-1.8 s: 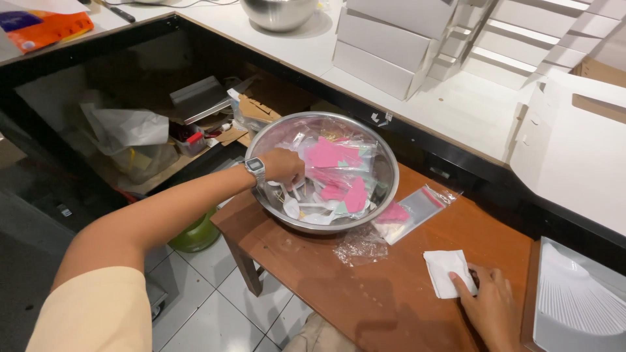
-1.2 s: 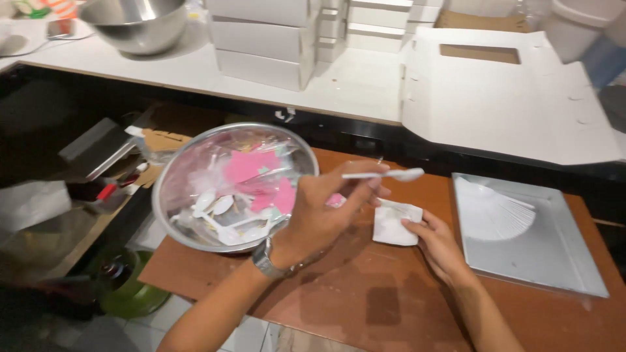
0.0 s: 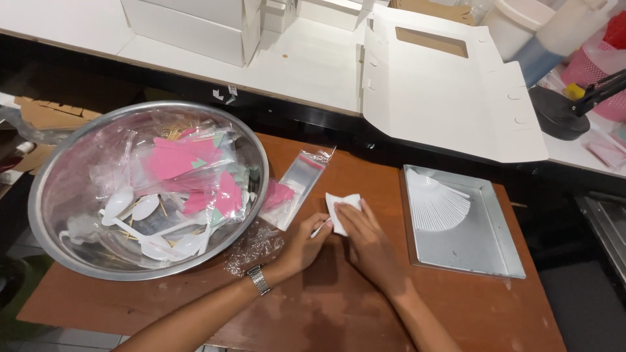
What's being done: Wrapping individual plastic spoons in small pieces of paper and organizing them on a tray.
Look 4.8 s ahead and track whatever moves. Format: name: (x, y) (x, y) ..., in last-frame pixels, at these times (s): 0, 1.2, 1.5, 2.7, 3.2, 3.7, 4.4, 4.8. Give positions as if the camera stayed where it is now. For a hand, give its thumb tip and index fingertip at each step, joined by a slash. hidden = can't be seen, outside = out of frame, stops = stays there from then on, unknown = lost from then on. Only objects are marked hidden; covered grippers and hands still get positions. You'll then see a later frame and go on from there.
white paper tissue: (342, 209) (344, 213) (348, 214) (341, 207) (361, 198) (339, 205) (341, 220) (335, 219)
white plastic spoon: (323, 227) (322, 225) (326, 221) hidden (348, 212) (336, 213) (333, 204) (323, 193)
left hand: (331, 222)/(337, 224) (330, 220)/(334, 223) (330, 220)/(334, 224) (323, 223)/(329, 231) (337, 216)/(344, 224) (334, 213)/(334, 205) (334, 210)/(332, 197) (323, 202)/(323, 193)
right hand: (351, 230)/(334, 209) (355, 226)/(348, 199) (356, 225)/(346, 207) (341, 234)/(322, 213) (380, 207)/(366, 193) (342, 227)/(336, 207) (351, 226)/(337, 212) (340, 234)/(328, 220)

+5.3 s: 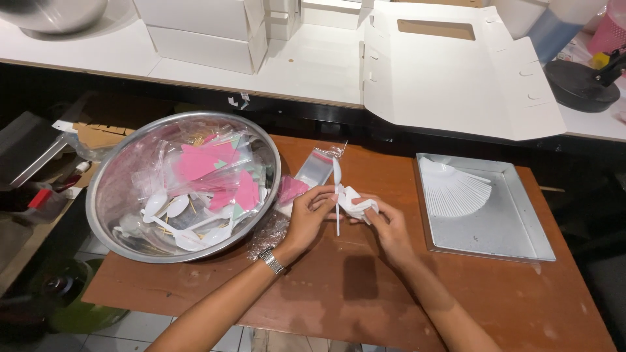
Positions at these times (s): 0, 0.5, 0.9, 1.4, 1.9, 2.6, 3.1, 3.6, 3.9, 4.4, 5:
white paper tissue: (357, 205) (391, 196) (366, 228) (344, 205) (360, 220) (337, 197) (344, 209) (350, 213) stops
white plastic spoon: (337, 191) (338, 194) (343, 208) (334, 189) (328, 189) (347, 201) (359, 201) (459, 164) (469, 151) (471, 159) (450, 161)
left hand: (337, 197)/(339, 188) (340, 199)/(334, 189) (350, 213)/(346, 203) (330, 190)/(342, 195) (331, 187)/(332, 188) (347, 206)/(346, 203) (352, 214)/(351, 206) (353, 216)/(353, 210) stops
right hand: (364, 207)/(352, 200) (406, 189)/(397, 184) (360, 224)/(365, 206) (342, 225)/(332, 209) (375, 211)/(368, 207) (345, 227)/(349, 209) (367, 210)/(369, 200) (474, 173)/(464, 163) (481, 154)/(472, 159) (482, 161)/(477, 160) (468, 164)/(460, 163)

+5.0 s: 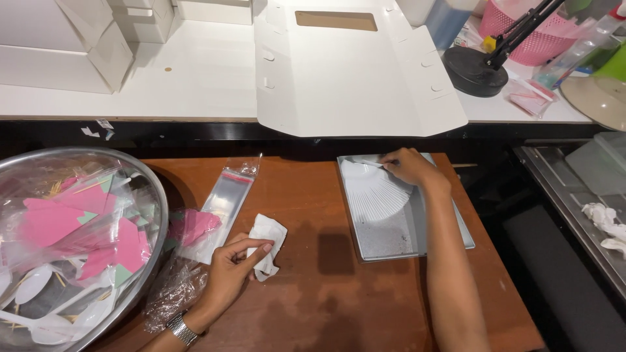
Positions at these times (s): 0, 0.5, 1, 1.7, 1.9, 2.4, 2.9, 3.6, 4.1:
left hand: (268, 248)/(274, 244) (268, 249)/(274, 245) (269, 249)/(275, 246) (270, 248)/(275, 247) (270, 249)/(275, 247) (269, 250)/(275, 247) (270, 250)/(275, 250) (272, 250)/(276, 250) (264, 250)/(255, 238)
right hand: (387, 164)/(379, 162) (371, 177)/(373, 165) (369, 172)/(371, 174) (360, 186)/(364, 170) (359, 185)/(360, 165) (359, 184)/(363, 169) (358, 184)/(359, 164) (356, 163)/(357, 163) (349, 176)/(357, 164)

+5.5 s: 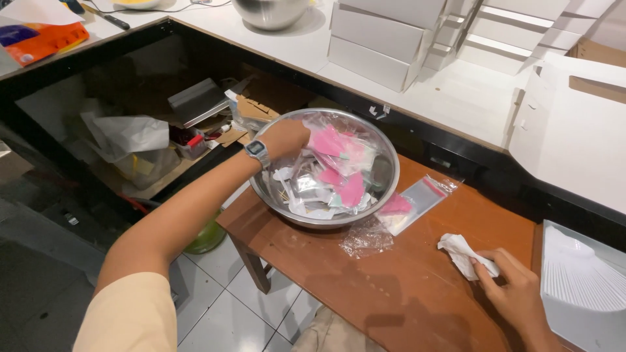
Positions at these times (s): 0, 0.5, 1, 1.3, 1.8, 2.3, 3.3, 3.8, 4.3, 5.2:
white paper tissue: (466, 256) (469, 252) (509, 237) (505, 249) (469, 227) (468, 224) (457, 228) (450, 231) (478, 220) (507, 234)
white plastic spoon: hidden (368, 135) (439, 231) (442, 234) (439, 236) (442, 240) (430, 242) (434, 239) (446, 237) (458, 250)
left hand: (290, 143)/(291, 148) (386, 127)/(369, 137) (444, 245)/(442, 228) (439, 240)/(437, 242) (437, 244)/(443, 249) (435, 240)/(437, 254) (438, 239)/(437, 252) (434, 237)/(432, 248) (439, 239)/(442, 252) (446, 249)/(441, 261)
right hand: (475, 264)/(476, 259) (480, 256)/(478, 256) (525, 243)/(519, 236) (512, 247)/(513, 245) (464, 245)/(459, 229) (476, 246)/(461, 234) (451, 249)/(443, 235) (449, 254)/(438, 242) (491, 237)/(480, 216) (513, 235)/(512, 226)

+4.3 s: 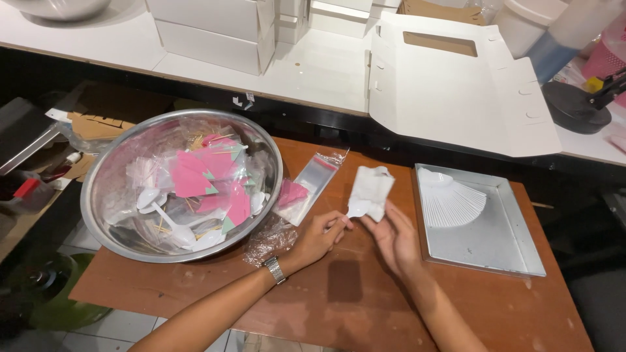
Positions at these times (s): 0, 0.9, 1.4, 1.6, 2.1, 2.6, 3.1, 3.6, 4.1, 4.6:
white paper tissue: (371, 192) (397, 195) (358, 202) (352, 209) (363, 212) (389, 209) (379, 206) (353, 228) (356, 236) (363, 240)
white plastic spoon: (350, 214) (362, 225) (347, 209) (340, 213) (355, 214) (370, 215) (374, 221) (348, 217) stops
left hand: (344, 219)/(350, 230) (351, 230)/(350, 242) (344, 214)/(346, 234) (342, 213)/(341, 233) (353, 224)/(357, 244) (356, 224)/(361, 246) (352, 220)/(352, 208) (356, 228)/(361, 201) (357, 235)/(363, 207) (354, 229)/(362, 205)
right hand: (385, 204)/(371, 186) (401, 195)/(398, 186) (384, 209)/(360, 195) (367, 213)/(347, 207) (376, 210)/(367, 205) (401, 203)/(388, 210) (387, 207)/(379, 215) (353, 223)/(348, 229) (356, 228)/(343, 228) (363, 238)/(352, 240)

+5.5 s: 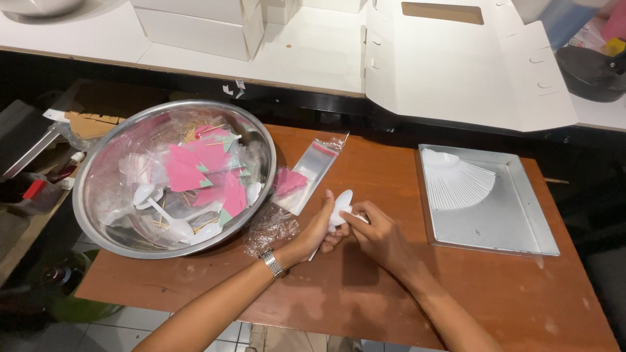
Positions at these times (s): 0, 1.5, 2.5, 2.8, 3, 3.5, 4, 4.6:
white paper tissue: (344, 212) (388, 181) (343, 206) stops
white plastic spoon: (335, 214) (357, 204) (378, 191) (427, 182) (469, 163) (463, 152) (454, 156) (451, 156)
left hand: (329, 187)/(342, 230) (353, 214)/(362, 210) (359, 214)/(356, 201) (358, 220)/(354, 204) (359, 219)/(356, 205) stops
right hand: (354, 218)/(344, 216) (390, 184)/(389, 178) (378, 193)/(372, 190) (439, 194)/(433, 183) (491, 171)/(485, 166) (486, 155)/(482, 153) (473, 155)/(462, 154) (465, 164)/(455, 158)

